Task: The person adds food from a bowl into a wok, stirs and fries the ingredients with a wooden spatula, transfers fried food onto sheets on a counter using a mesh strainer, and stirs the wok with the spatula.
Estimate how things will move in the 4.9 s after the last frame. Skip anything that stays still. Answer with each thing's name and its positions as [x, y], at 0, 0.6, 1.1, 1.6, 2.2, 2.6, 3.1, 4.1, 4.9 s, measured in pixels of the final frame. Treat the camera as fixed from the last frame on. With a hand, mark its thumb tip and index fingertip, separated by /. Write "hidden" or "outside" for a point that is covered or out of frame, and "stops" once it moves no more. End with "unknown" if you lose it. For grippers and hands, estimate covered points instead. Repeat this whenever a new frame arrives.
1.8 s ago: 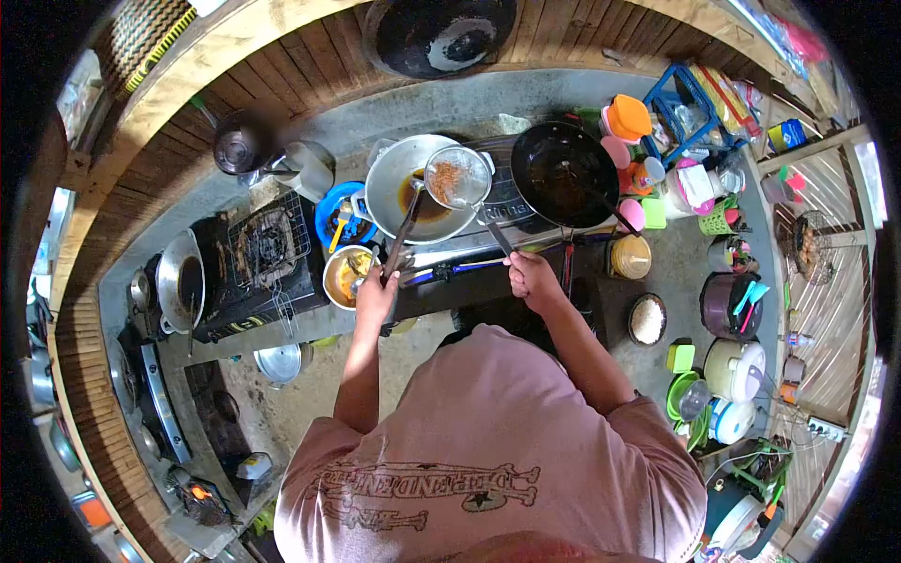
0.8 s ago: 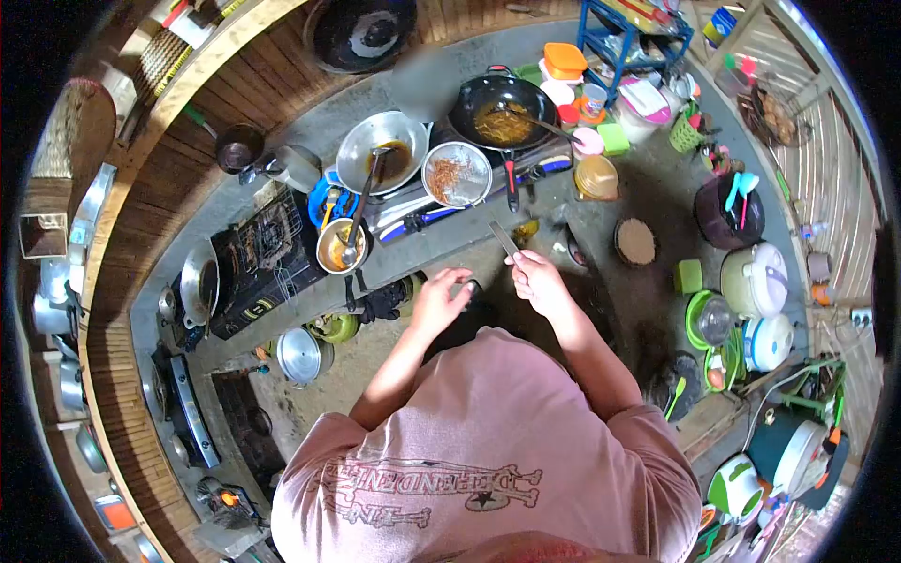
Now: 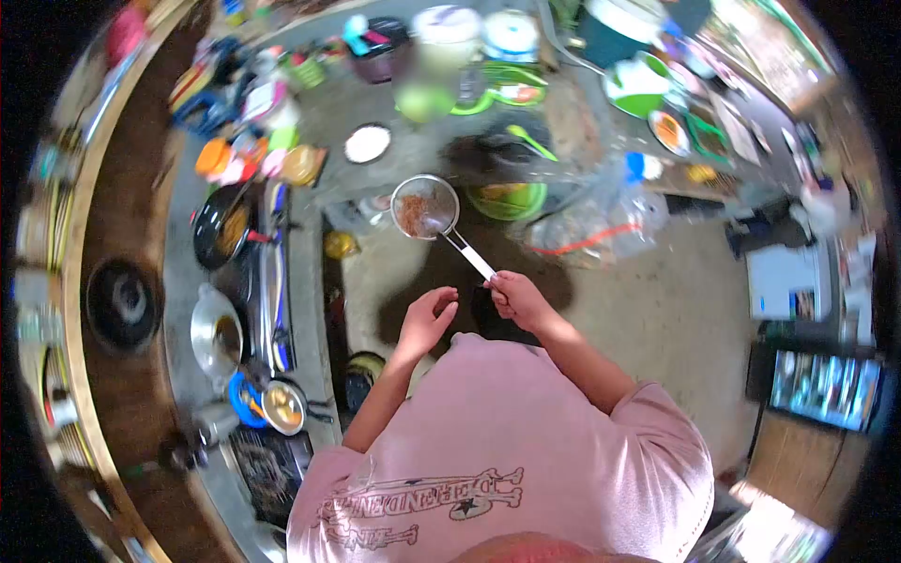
mesh strainer: [429, 214] [645, 254] [722, 283] [753, 244] [774, 207] [780, 193] [786, 167] [766, 124] [768, 128]
left hand: [455, 303]/[454, 290] [624, 331]/[625, 318] [705, 338]/[706, 331] [736, 275]/[734, 272] [762, 226]/[760, 224] [774, 209]/[771, 206] [776, 189]/[772, 187] [758, 137]/[749, 126] [756, 137]/[749, 126]
right hand: [494, 273]/[488, 283] [651, 330]/[643, 335] [716, 345]/[711, 348] [751, 298]/[747, 300] [776, 251]/[772, 251] [788, 234]/[785, 236] [797, 204]/[795, 206] [784, 155]/[783, 158] [785, 155]/[784, 154]

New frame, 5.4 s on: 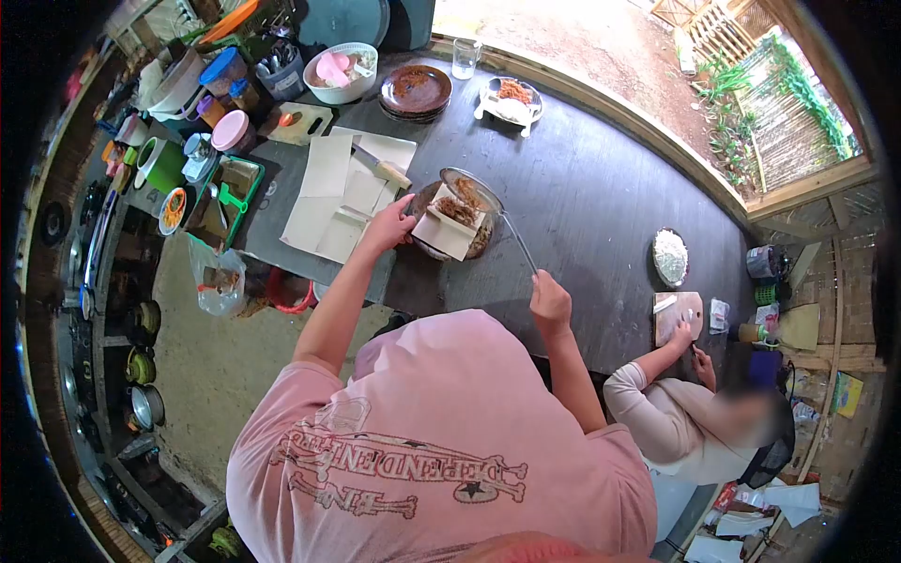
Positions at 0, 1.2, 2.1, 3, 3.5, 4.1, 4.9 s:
mesh strainer: [477, 194] [483, 191] [463, 187] [226, 359] [171, 400] [118, 376] [83, 322]
left hand: [412, 217]/[412, 192] [416, 221]/[413, 196] [402, 299]/[391, 281] [276, 435]/[272, 419] [202, 441]/[191, 425] [128, 377]/[127, 367] [85, 325]/[87, 318]
right hand: [537, 274]/[539, 272] [541, 273]/[542, 271] [525, 278]/[518, 287] [293, 395]/[297, 403] [207, 412]/[213, 419] [130, 365]/[135, 369] [91, 320]/[92, 325]

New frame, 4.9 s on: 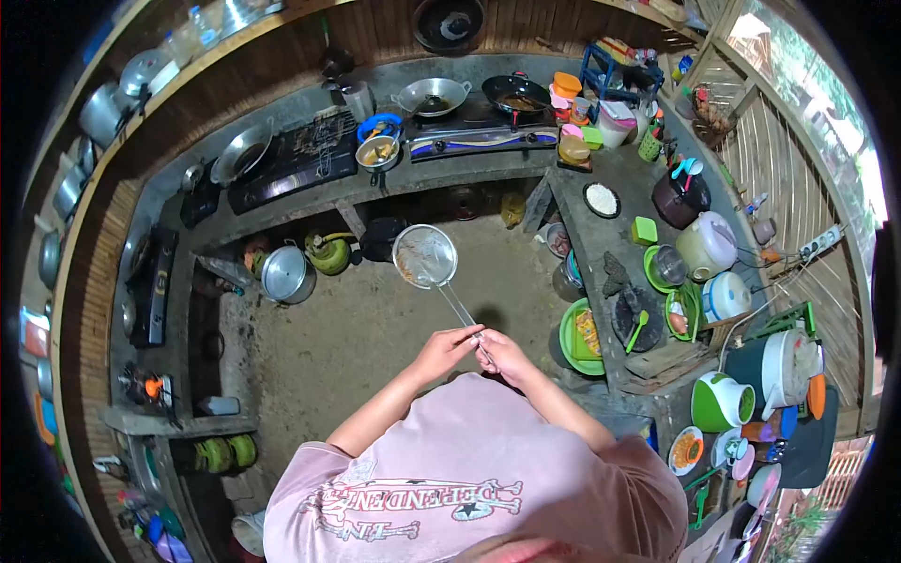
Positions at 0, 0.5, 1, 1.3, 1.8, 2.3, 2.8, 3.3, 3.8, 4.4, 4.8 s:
mesh strainer: [428, 262] [458, 154] [454, 106] [450, 93] [441, 94] stops
wooden-handled spatula: [535, 103] [535, 103] [535, 103] [535, 103] [535, 103] [533, 99] [537, 109] [534, 102] [535, 83] [528, 111] [541, 88]
left hand: [476, 339]/[480, 325] [496, 204]/[496, 197] [485, 138]/[484, 134] [469, 114]/[467, 110] [460, 110]/[459, 107] [451, 103]/[450, 99] [513, 119]/[506, 121] [517, 120]/[513, 125] [503, 117]/[492, 127] [504, 117]/[494, 126] [502, 114]/[496, 119]
right hand: [480, 334]/[475, 343] [493, 201]/[488, 207] [482, 134]/[479, 140] [466, 110]/[463, 115] [458, 109]/[456, 117] [540, 92]/[542, 90] [556, 101]/[553, 97] [562, 86]/[557, 86] [550, 59]/[551, 63] [547, 94]/[549, 100] [558, 73]/[557, 74]

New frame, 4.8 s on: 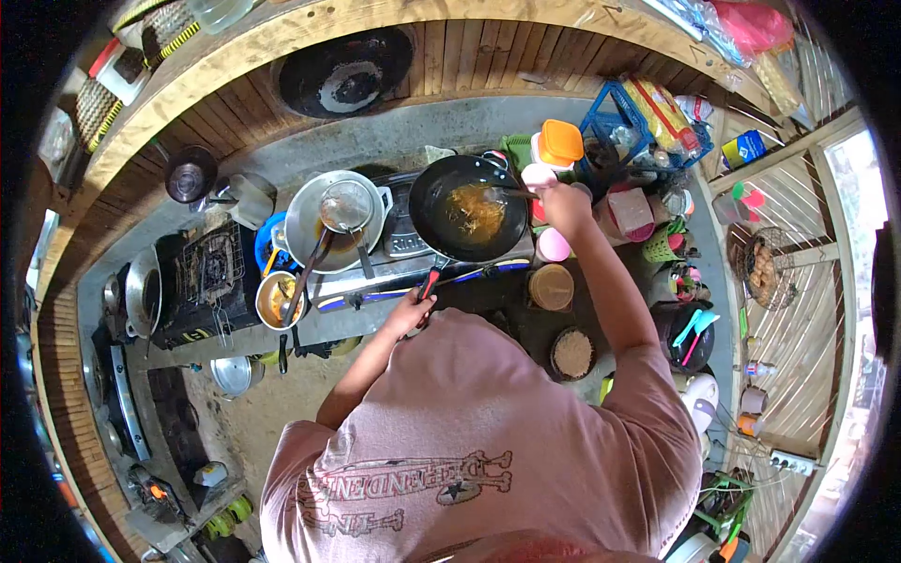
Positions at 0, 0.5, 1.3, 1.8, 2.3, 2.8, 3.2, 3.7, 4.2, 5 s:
wooden-handled spatula: [515, 193] [518, 194] [521, 210] [507, 216] [511, 235] [530, 194] [486, 198] [486, 197] [525, 194] [528, 194]
right hand: [549, 201]/[547, 199] [551, 192]/[550, 190] [557, 230]/[545, 215] [534, 239]/[526, 227] [545, 258]/[537, 244] [560, 203]/[564, 207] [521, 205]/[517, 197] [527, 203]/[520, 195] [567, 171]/[567, 170] [565, 202]/[559, 194]

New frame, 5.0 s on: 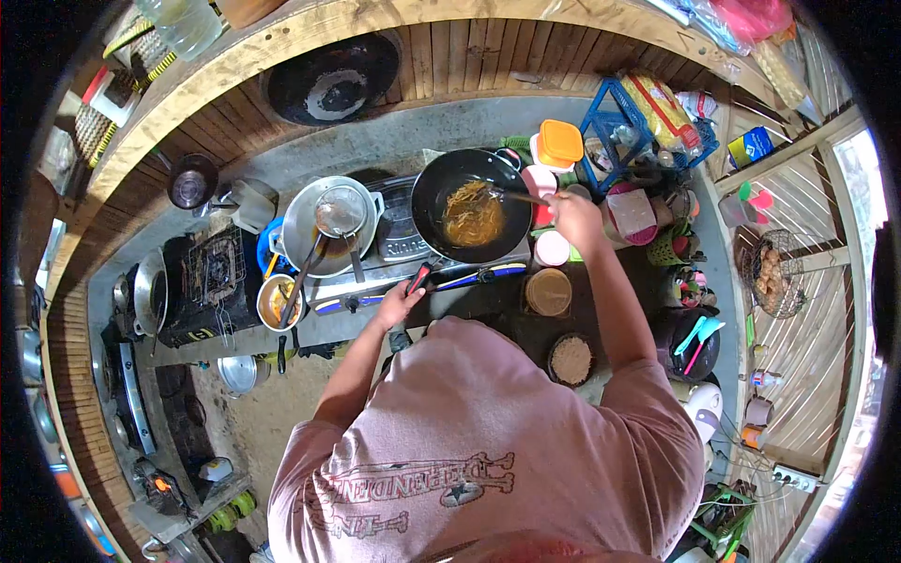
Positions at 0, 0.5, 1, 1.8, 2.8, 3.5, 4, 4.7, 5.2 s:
wooden-handled spatula: [522, 197] [514, 220] [506, 251] [464, 219] [512, 207] [523, 194] [530, 197] stops
left hand: [426, 287]/[418, 291] [426, 288]/[419, 293] [433, 291]/[424, 299] [445, 289]/[440, 301] [445, 290]/[438, 300] [448, 286]/[440, 298] [452, 280]/[446, 294] [451, 283]/[444, 296] [448, 291]/[441, 302]
right hand: [554, 205]/[549, 197] [555, 235]/[548, 226] [542, 267]/[536, 257] [493, 245]/[494, 239] [531, 231]/[534, 228] [549, 227]/[552, 219] [555, 230]/[557, 220] stops

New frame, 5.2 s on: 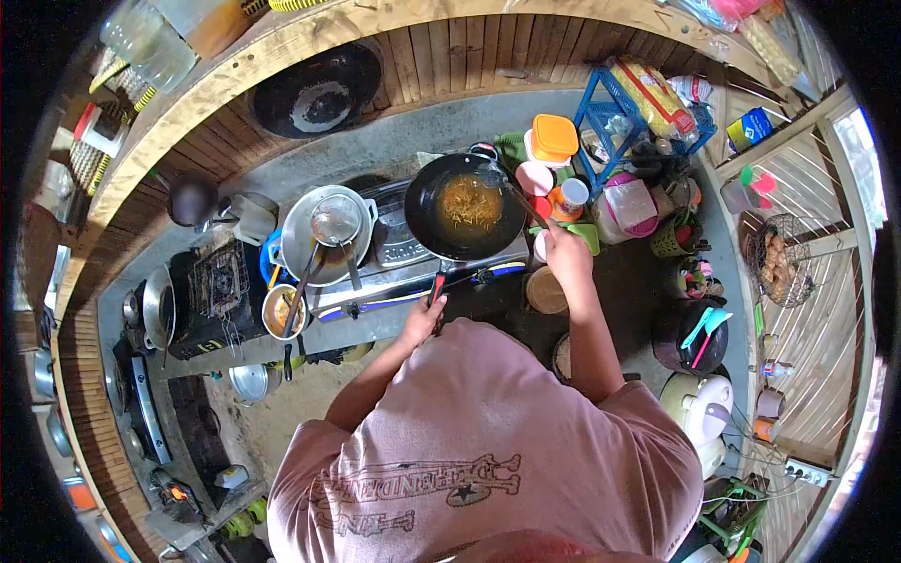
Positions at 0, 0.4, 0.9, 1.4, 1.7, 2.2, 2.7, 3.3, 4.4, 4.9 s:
wooden-handled spatula: [518, 197] [525, 211] [488, 213] [484, 193] [482, 222] [505, 196] [481, 186] [513, 207] [494, 224] [500, 212]
right hand: [546, 229]/[549, 217] [549, 210]/[553, 206] [512, 213]/[517, 220] [511, 206]/[507, 202] [521, 237]/[507, 227] [538, 216]/[530, 207] [511, 196]/[505, 193] [545, 230]/[542, 218] [529, 203]/[529, 209] [544, 229]/[535, 224]

